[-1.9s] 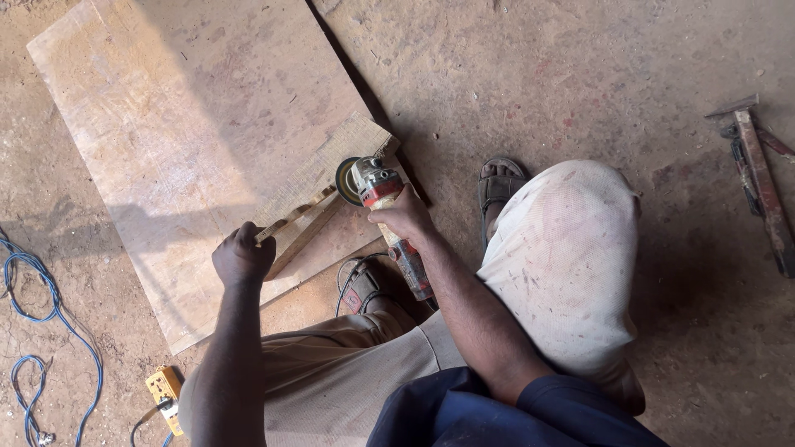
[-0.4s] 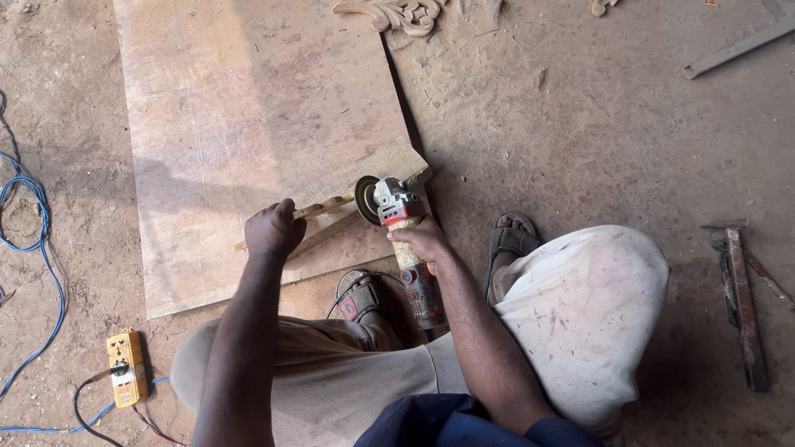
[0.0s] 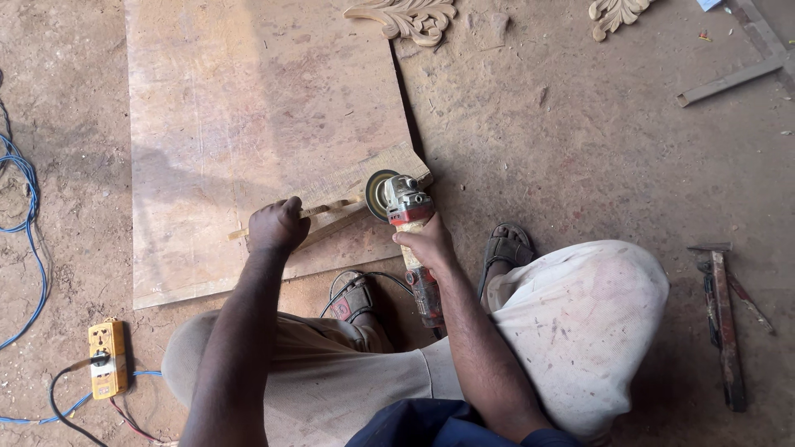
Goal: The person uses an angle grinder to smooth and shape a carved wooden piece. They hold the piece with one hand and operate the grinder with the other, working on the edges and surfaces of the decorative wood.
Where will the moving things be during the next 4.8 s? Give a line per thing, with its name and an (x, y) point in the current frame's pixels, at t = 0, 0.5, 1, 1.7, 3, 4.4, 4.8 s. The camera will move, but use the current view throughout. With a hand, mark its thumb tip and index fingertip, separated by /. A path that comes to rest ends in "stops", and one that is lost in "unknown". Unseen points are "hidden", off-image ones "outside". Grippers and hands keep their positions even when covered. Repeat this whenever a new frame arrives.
red and silver angle grinder: (411, 231) (421, 230) (411, 231) (409, 231) (412, 234) (460, 221) (445, 212)
carved wooden leaf ornament: (308, 214) (312, 213) (308, 213) (308, 212) (314, 208) (335, 199) (332, 179)
left hand: (305, 217)/(296, 217) (308, 217)/(299, 216) (307, 217)/(297, 216) (305, 214)/(296, 217) (306, 214)/(300, 211) (358, 188)/(332, 151) (352, 163)/(328, 151)
right hand: (397, 238)/(411, 219) (403, 236)/(420, 216) (397, 241)/(422, 217) (397, 241)/(422, 214) (396, 236)/(404, 218) (445, 215)/(451, 204) (432, 207)/(437, 198)

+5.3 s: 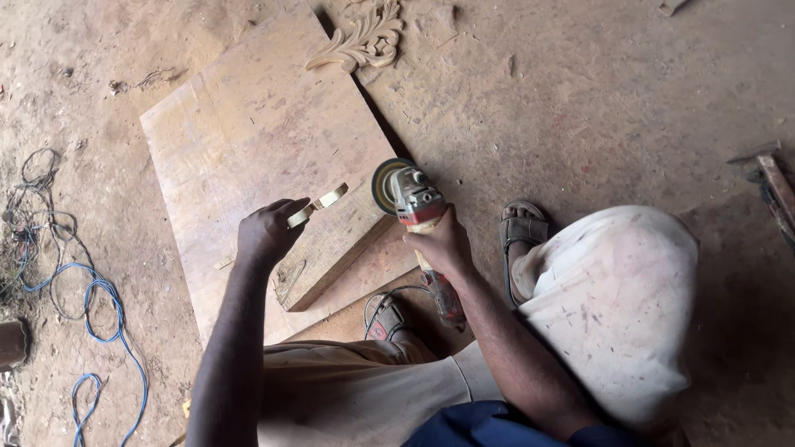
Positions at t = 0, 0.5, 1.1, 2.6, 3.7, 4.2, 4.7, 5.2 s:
red and silver angle grinder: (424, 223) (404, 220) (410, 219) (406, 227) (401, 222) (413, 217) (412, 216) (426, 212)
carved wooden leaf ornament: (302, 216) (308, 214) (309, 204) (299, 189) (310, 197) (305, 192) (291, 183) (292, 189)
left hand: (306, 219)/(306, 203) (309, 219)/(315, 205) (302, 214)/(304, 201) (291, 214)/(290, 198) (306, 212)/(303, 197) (304, 208)/(300, 196) (297, 207)/(299, 194) (317, 208)/(315, 195)
right hand: (408, 236)/(423, 207) (394, 239)/(420, 205) (396, 236)/(414, 200) (394, 234)/(394, 211) (387, 242)/(413, 204) (395, 238)/(426, 203) (395, 238)/(428, 199) (406, 233)/(442, 196)

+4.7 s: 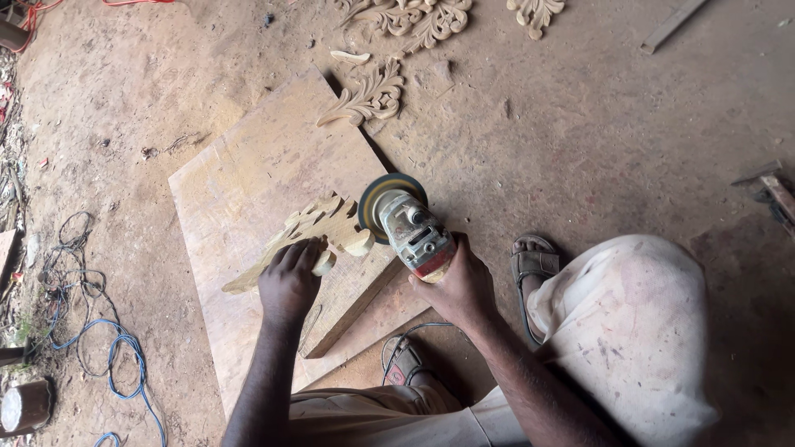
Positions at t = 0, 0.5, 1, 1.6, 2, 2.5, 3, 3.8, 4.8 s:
red and silver angle grinder: (430, 258) (444, 253) (450, 245) (452, 243) (451, 245) (432, 255) (438, 258) (436, 263) (436, 267)
carved wooden leaf ornament: (311, 232) (312, 238) (311, 240) (314, 236) (298, 228) (286, 244) (288, 242) (291, 231) (292, 227)
left hand: (317, 255)/(318, 242) (337, 255)/(334, 243) (341, 253)/(336, 239) (335, 253)/(333, 240) (304, 245)/(306, 229) (311, 249)/(312, 238) (314, 246)/(311, 235) (312, 243)/(310, 231) (301, 242)/(298, 231)
right hand: (415, 280)/(445, 240) (425, 275)/(459, 237) (431, 269)/(463, 237) (433, 267)/(465, 230) (432, 269)/(454, 229) (416, 280)/(444, 240) (419, 279)/(433, 236) (419, 287)/(419, 245) (426, 279)/(425, 244)

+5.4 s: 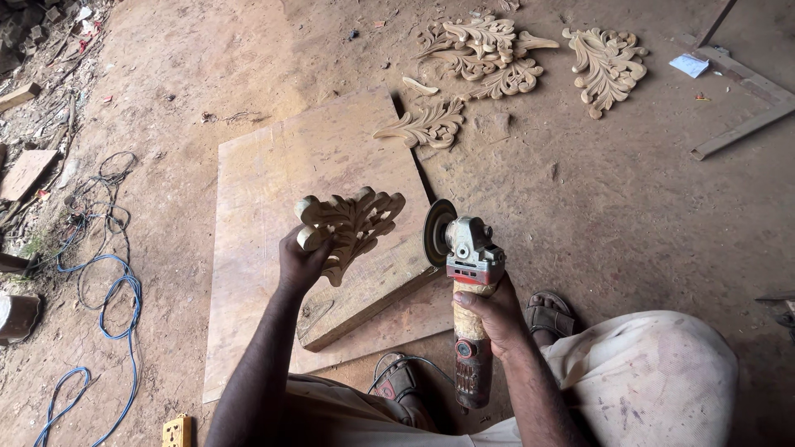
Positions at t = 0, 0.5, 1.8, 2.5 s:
red and silver angle grinder: (472, 288) (474, 287) (456, 282) (445, 284)
carved wooden leaf ornament: (345, 227) (352, 223) (385, 244) (375, 233)
left hand: (335, 239)/(328, 230) (341, 240)/(334, 231) (371, 258)/(373, 244) (366, 250)/(359, 239)
right hand: (460, 298)/(465, 270) (453, 298)/(463, 267) (440, 301)/(468, 272) (436, 306)/(465, 272)

